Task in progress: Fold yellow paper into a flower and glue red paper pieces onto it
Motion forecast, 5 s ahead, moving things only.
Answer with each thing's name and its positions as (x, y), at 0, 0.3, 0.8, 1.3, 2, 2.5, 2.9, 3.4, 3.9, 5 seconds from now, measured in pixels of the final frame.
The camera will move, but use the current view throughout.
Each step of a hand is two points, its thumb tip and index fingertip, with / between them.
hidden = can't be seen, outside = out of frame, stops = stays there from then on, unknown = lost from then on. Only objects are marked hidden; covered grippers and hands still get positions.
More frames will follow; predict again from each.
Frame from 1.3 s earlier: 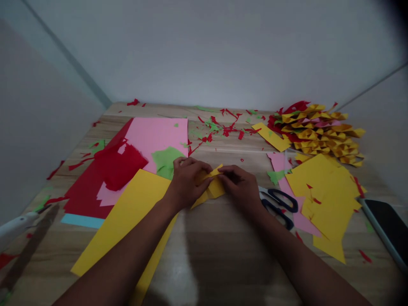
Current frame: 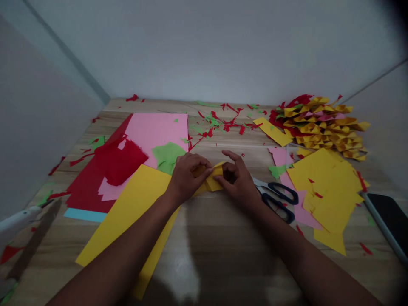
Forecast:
left hand: (212, 168)/(209, 169) (210, 167)/(209, 167) (214, 175)/(213, 169) (211, 171)/(210, 168) (215, 174)/(215, 168) (214, 171)/(213, 172) (215, 175)/(214, 171) (213, 171)/(213, 167) (212, 168)/(210, 164) (218, 174)/(218, 170)
right hand: (215, 178)/(221, 153) (217, 176)/(219, 174) (219, 173)/(215, 170) (221, 170)/(217, 169) (224, 173)/(217, 173) (221, 171)/(218, 168) (219, 173)/(217, 171) (220, 173)/(220, 161) (213, 178)/(221, 181) (220, 175)/(223, 177)

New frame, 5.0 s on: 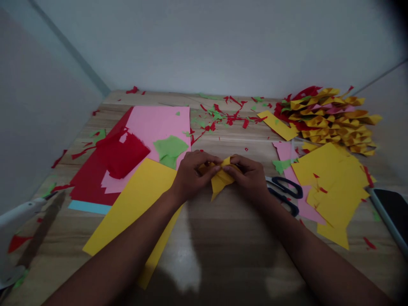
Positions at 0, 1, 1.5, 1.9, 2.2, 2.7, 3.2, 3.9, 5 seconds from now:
left hand: (221, 168)/(221, 164) (213, 164)/(215, 158) (221, 170)/(220, 163) (219, 166)/(219, 158) (217, 163)/(216, 155) (218, 164)/(220, 159) (216, 164)/(217, 162) stops
right hand: (223, 168)/(227, 171) (222, 168)/(225, 149) (226, 163)/(231, 144) (226, 165)/(230, 144) (226, 166)/(228, 147) (224, 166)/(225, 152) (222, 168)/(223, 169) (222, 167)/(222, 166) (222, 166)/(223, 164)

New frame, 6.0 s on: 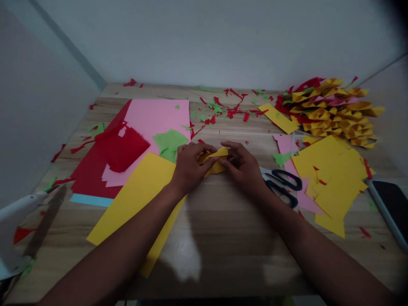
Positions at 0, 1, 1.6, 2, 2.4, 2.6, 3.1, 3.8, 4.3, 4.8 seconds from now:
folded yellow paper strip: (215, 160) (218, 155) (218, 158) (216, 155) (216, 156) (215, 157) (221, 152) (220, 158) (221, 150) (217, 153)
left hand: (217, 158)/(215, 152) (216, 157)/(215, 150) (216, 158)/(215, 158) (210, 152)/(210, 152) (211, 151)/(208, 151) (212, 151)/(210, 152) (214, 154)/(214, 151) (217, 158)/(217, 156) (217, 158)/(209, 138) (213, 154)/(207, 138)
right hand: (221, 162)/(221, 145) (221, 160)/(219, 150) (224, 158)/(221, 159) (238, 146)/(240, 147) (225, 159)/(238, 154) (218, 164)/(218, 157) (227, 154)/(225, 150) (221, 162)/(224, 162) (223, 159)/(225, 152) (222, 160)/(221, 156)

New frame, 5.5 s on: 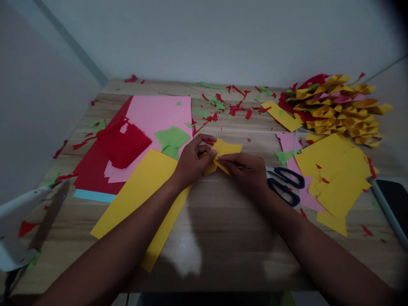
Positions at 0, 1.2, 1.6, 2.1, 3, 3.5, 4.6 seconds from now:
folded yellow paper strip: (222, 154) (218, 144) (218, 145) (219, 152) (215, 159) (215, 143) (216, 150)
left hand: (218, 151)/(215, 143) (213, 145)/(212, 142) (217, 149)/(216, 144) (218, 154)/(217, 150) (220, 154)/(215, 150) (214, 143)/(209, 130) (211, 146)/(207, 132)
right hand: (222, 160)/(217, 160) (227, 154)/(227, 144) (225, 152)/(224, 145) (227, 157)/(225, 152) (220, 162)/(217, 156) (224, 158)/(223, 146) (218, 170)/(224, 174)

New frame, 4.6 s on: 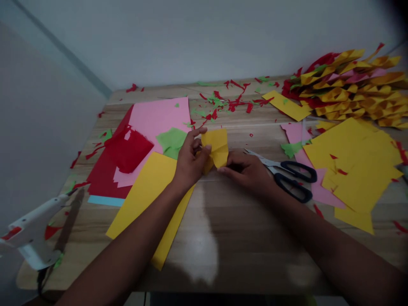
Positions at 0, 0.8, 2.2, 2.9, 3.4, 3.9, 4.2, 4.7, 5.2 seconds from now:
folded yellow paper strip: (215, 149) (223, 147) (226, 162) (232, 163) (222, 156) (228, 162) (230, 166) (232, 163) (222, 157)
left hand: (209, 145)/(205, 131) (217, 156)/(221, 155) (226, 161)/(232, 162) (229, 167)/(234, 166) (221, 159)/(226, 157) (206, 151)/(209, 135) (217, 158)/(221, 161) (222, 169)/(227, 175) (223, 167)/(217, 181)
right hand: (217, 169)/(225, 172) (222, 162)/(228, 175) (221, 170)/(215, 173) (230, 171)/(221, 176) (252, 160)/(242, 173) (230, 161)/(231, 167) (230, 161)/(229, 162) (238, 149)/(243, 142) (223, 165)/(218, 161)

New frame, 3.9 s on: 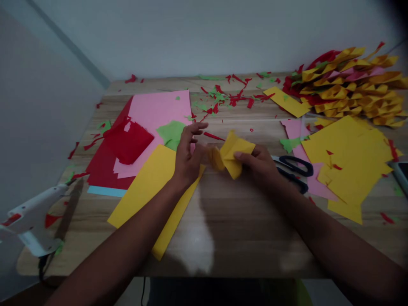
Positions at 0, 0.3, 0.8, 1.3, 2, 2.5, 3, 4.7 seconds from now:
folded yellow paper strip: (229, 155) (231, 159) (233, 155) (223, 150) (223, 147) (222, 144) (221, 139) (216, 138)
left hand: (208, 143)/(212, 127) (219, 150)/(222, 153) (223, 160)/(228, 167) (224, 159)/(218, 174) (223, 168)/(223, 174) (224, 170)/(222, 173) (214, 146)/(216, 159) (207, 141)/(212, 154)
right hand: (231, 154)/(231, 160) (232, 153)/(230, 155) (239, 142)/(244, 136) (224, 158)/(219, 154) (226, 157)/(222, 153) (224, 158)/(220, 154) (232, 156)/(227, 145) unknown

